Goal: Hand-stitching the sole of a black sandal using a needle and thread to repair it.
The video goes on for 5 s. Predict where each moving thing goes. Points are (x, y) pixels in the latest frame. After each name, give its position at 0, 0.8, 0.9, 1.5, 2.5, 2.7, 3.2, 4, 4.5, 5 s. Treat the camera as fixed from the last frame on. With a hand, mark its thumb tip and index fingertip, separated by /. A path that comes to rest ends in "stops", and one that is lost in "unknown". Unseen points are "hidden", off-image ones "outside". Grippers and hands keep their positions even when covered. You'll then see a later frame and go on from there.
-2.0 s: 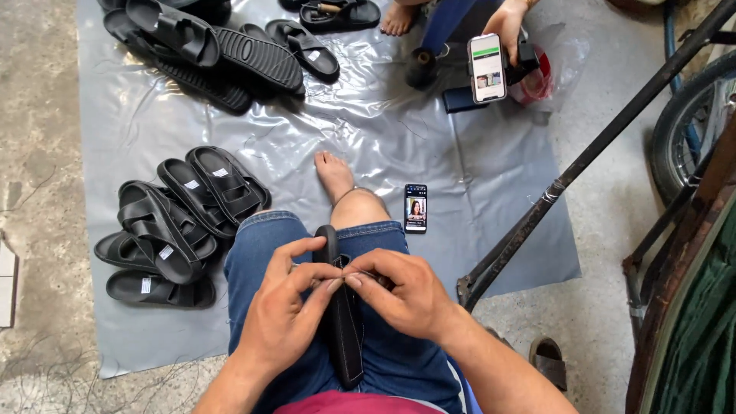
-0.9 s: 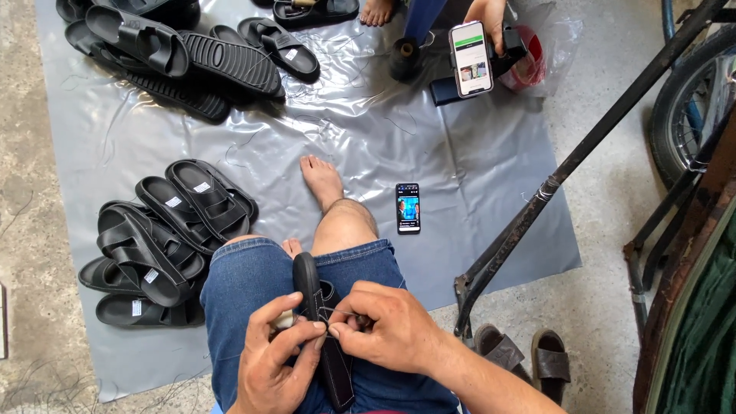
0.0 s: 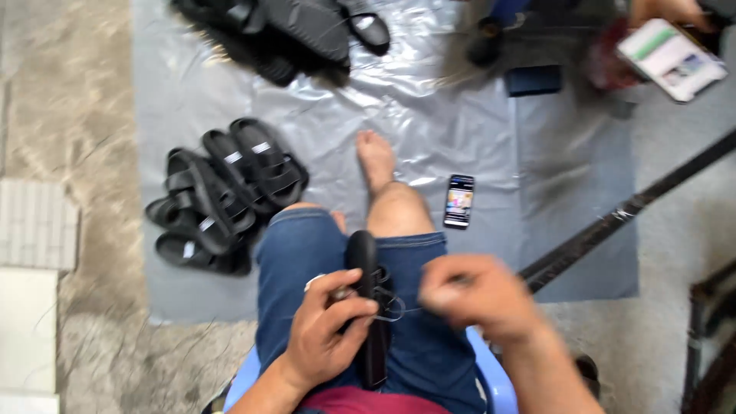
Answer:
black sandal with stitched sole: (370, 310) (356, 328) (350, 339) (351, 333) (347, 337) (350, 331) (354, 331) (347, 327) (345, 330) (341, 338)
stitching awl needle: (458, 281) hidden hidden hidden (367, 288) (366, 284) (366, 284) (365, 284) (364, 284) (357, 285)
thin sewing thread: (393, 308) (353, 293) (350, 307) hidden hidden hidden hidden hidden hidden hidden
left hand: (366, 314)/(371, 307) (324, 324)/(338, 301) (319, 351)/(343, 351) (361, 320)/(350, 274) (344, 317)/(346, 262) (352, 312)/(354, 259) (363, 309)/(363, 249) (355, 311)/(357, 254) (342, 300)/(339, 275) (331, 327)/(339, 326)
right hand: (428, 299)/(431, 300) (381, 290)/(382, 281) (375, 290)/(374, 280) (371, 285)/(369, 280) (403, 306)/(369, 288) (406, 297)/(368, 284) (418, 294)/(378, 275) (392, 289)/(368, 285) (383, 296)/(372, 278) (393, 303)/(366, 286)

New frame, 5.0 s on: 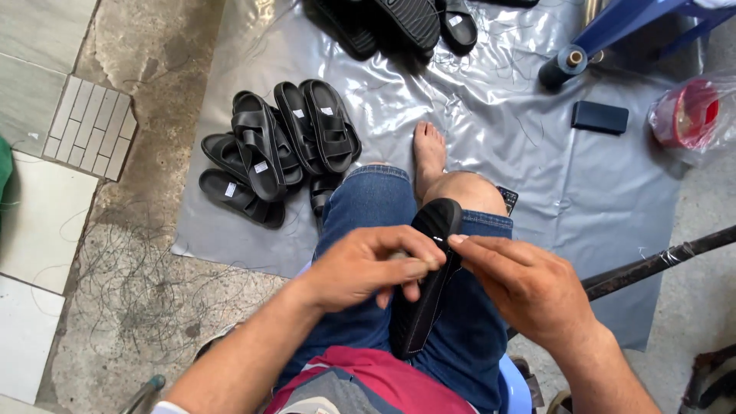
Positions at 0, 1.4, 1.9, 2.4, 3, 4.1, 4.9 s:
stitching awl needle: (443, 240) (494, 232) hidden hidden hidden hidden (453, 240)
thin sewing thread: hidden (491, 252) (462, 245) (452, 254) (477, 245) hidden hidden
left hand: (426, 265)/(433, 266) (451, 266)/(473, 223) (449, 248)/(456, 239) (440, 270)/(446, 266) (412, 264)/(426, 227) (416, 259)/(435, 236) (430, 261)/(447, 216)
right hand: (473, 265)/(455, 242) (526, 268)/(505, 229) (476, 251)/(466, 242) (468, 252)/(473, 255) (556, 246)/(563, 218) (457, 230)/(458, 226) (491, 262)/(457, 237)

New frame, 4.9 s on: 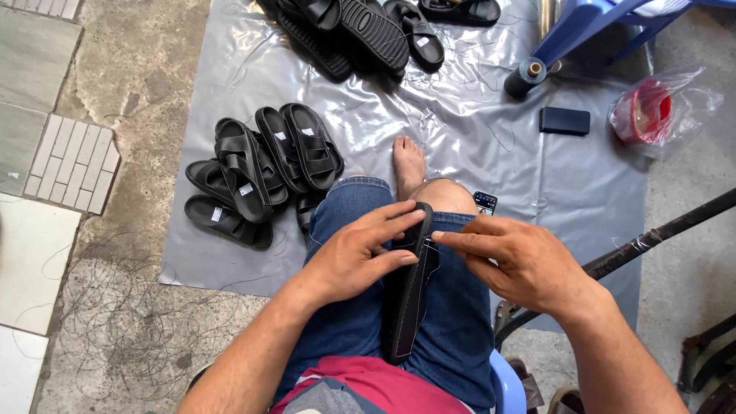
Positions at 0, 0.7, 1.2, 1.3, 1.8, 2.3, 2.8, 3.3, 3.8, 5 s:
stitching awl needle: (430, 239) (434, 239) (437, 238) (438, 236) (424, 236) (427, 235) (476, 221) hidden hidden hidden
thin sewing thread: hidden hidden hidden hidden (401, 248) (425, 242) (448, 237) (444, 239) (440, 263) hidden
left hand: (410, 260)/(423, 216) (425, 256)/(431, 215) (432, 258)/(441, 216) (432, 256)/(437, 213) (381, 262)/(382, 265) (419, 256)/(418, 225) (426, 257)/(434, 219) (436, 246)/(442, 236) (416, 268)/(426, 265) (397, 250)/(415, 229)
right hand: (467, 257)/(433, 236) (463, 250)/(440, 235) (450, 242)/(448, 237) (454, 241)/(451, 235) (456, 251)/(436, 228) (454, 250)/(437, 233) (516, 245)/(489, 212) (456, 252)/(448, 233) (459, 269)/(457, 271) (448, 235)/(440, 228)

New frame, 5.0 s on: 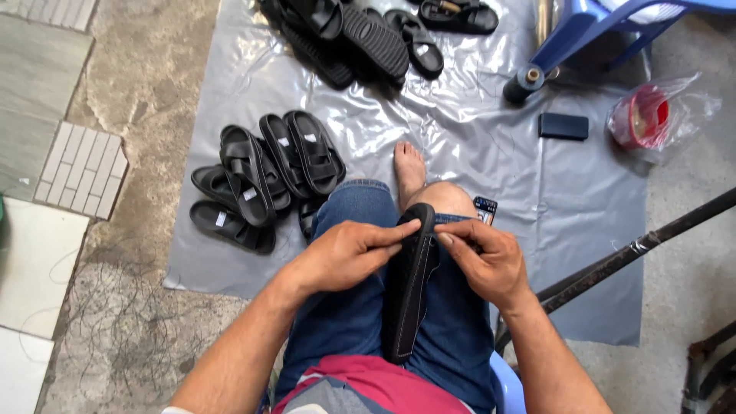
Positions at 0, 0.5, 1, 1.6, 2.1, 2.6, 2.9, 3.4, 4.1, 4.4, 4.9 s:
thin sewing thread: hidden (410, 237) hidden hidden hidden (414, 246) (424, 246) (440, 246) (465, 245) (448, 239) (447, 257)
left hand: (395, 249)/(413, 229) (372, 228)/(380, 202) (415, 254)/(429, 206) (427, 254)/(435, 212) (428, 256)/(437, 212) (397, 258)/(400, 249) (398, 262)/(405, 256) (423, 255)/(422, 223) (449, 255)/(452, 223) (439, 243)/(441, 236) (419, 269)/(429, 263)
right hand: (445, 234)/(437, 228) (473, 251)/(445, 230) (469, 241)/(433, 231) (471, 247)/(443, 233) (451, 240)/(445, 234) (456, 241)/(448, 236) (457, 244)/(435, 238) (455, 247)/(436, 235) (508, 252)/(477, 220) (457, 247)/(451, 241) (499, 244)/(495, 240)

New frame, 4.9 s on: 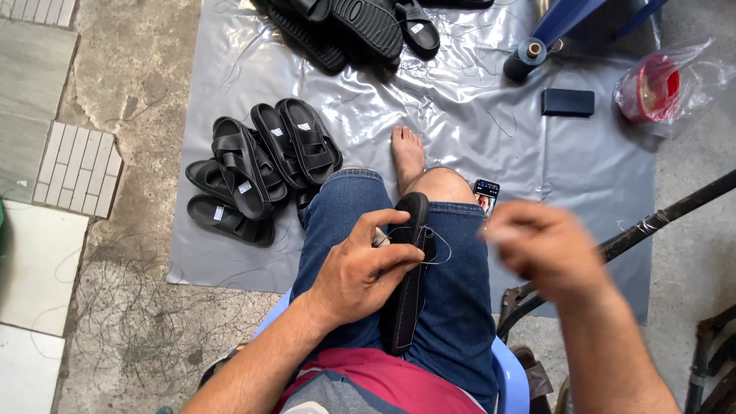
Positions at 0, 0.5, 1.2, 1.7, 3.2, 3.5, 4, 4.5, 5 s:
black sandal with stitched sole: (406, 275) (402, 274) (401, 274) (398, 286) (398, 289) (399, 286) (407, 281) (405, 281) (419, 282)
thin sewing thread: (438, 248) (430, 241) hidden hidden (390, 257) hidden hidden hidden hidden
left hand: (409, 261)/(419, 255) (379, 244)/(386, 241) (386, 238)/(405, 217) (378, 253)/(402, 220) (347, 273)/(355, 231) (408, 276)/(417, 221) (423, 271)/(430, 218) (425, 270)/(430, 216) (393, 268)/(401, 257)
right hand: (492, 233)/(489, 228) (442, 222)/(437, 214) (436, 224)/(430, 214) (430, 225)/(425, 218) (473, 284)/(451, 252) (457, 269)/(431, 252) (465, 266)/(436, 247) (446, 254)/(438, 247) (447, 262)/(425, 243)

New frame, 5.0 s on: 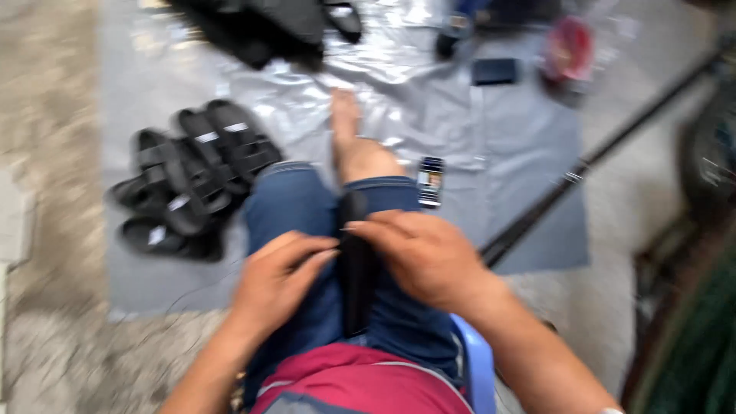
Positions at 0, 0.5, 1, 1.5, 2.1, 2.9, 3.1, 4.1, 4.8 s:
black sandal with stitched sole: (357, 267) (367, 270) (351, 270) (346, 269) (340, 269) (340, 276) (342, 277) (354, 268) (352, 265)
stitching awl needle: hidden hidden hidden (345, 225) (343, 228) (380, 229) (434, 246) hidden (362, 306)
thin sewing thread: hidden hidden hidden hidden hidden (369, 226) (375, 225) (357, 222) (349, 233)
left hand: (331, 257)/(338, 245) (332, 250)/(339, 246) (329, 251)/(348, 200) (344, 241)/(330, 208) (326, 241)/(318, 201) (365, 251)/(361, 206) (363, 237)/(366, 225) (344, 226)/(343, 224) (317, 260)/(324, 258)
right hand: (381, 242)/(356, 227) (383, 248)/(355, 227) (382, 242)/(356, 224) (368, 237)/(345, 212) (368, 237)/(351, 210) (423, 246)/(390, 203) (405, 266)/(393, 206) (369, 222)/(366, 210) (341, 306)/(337, 303)

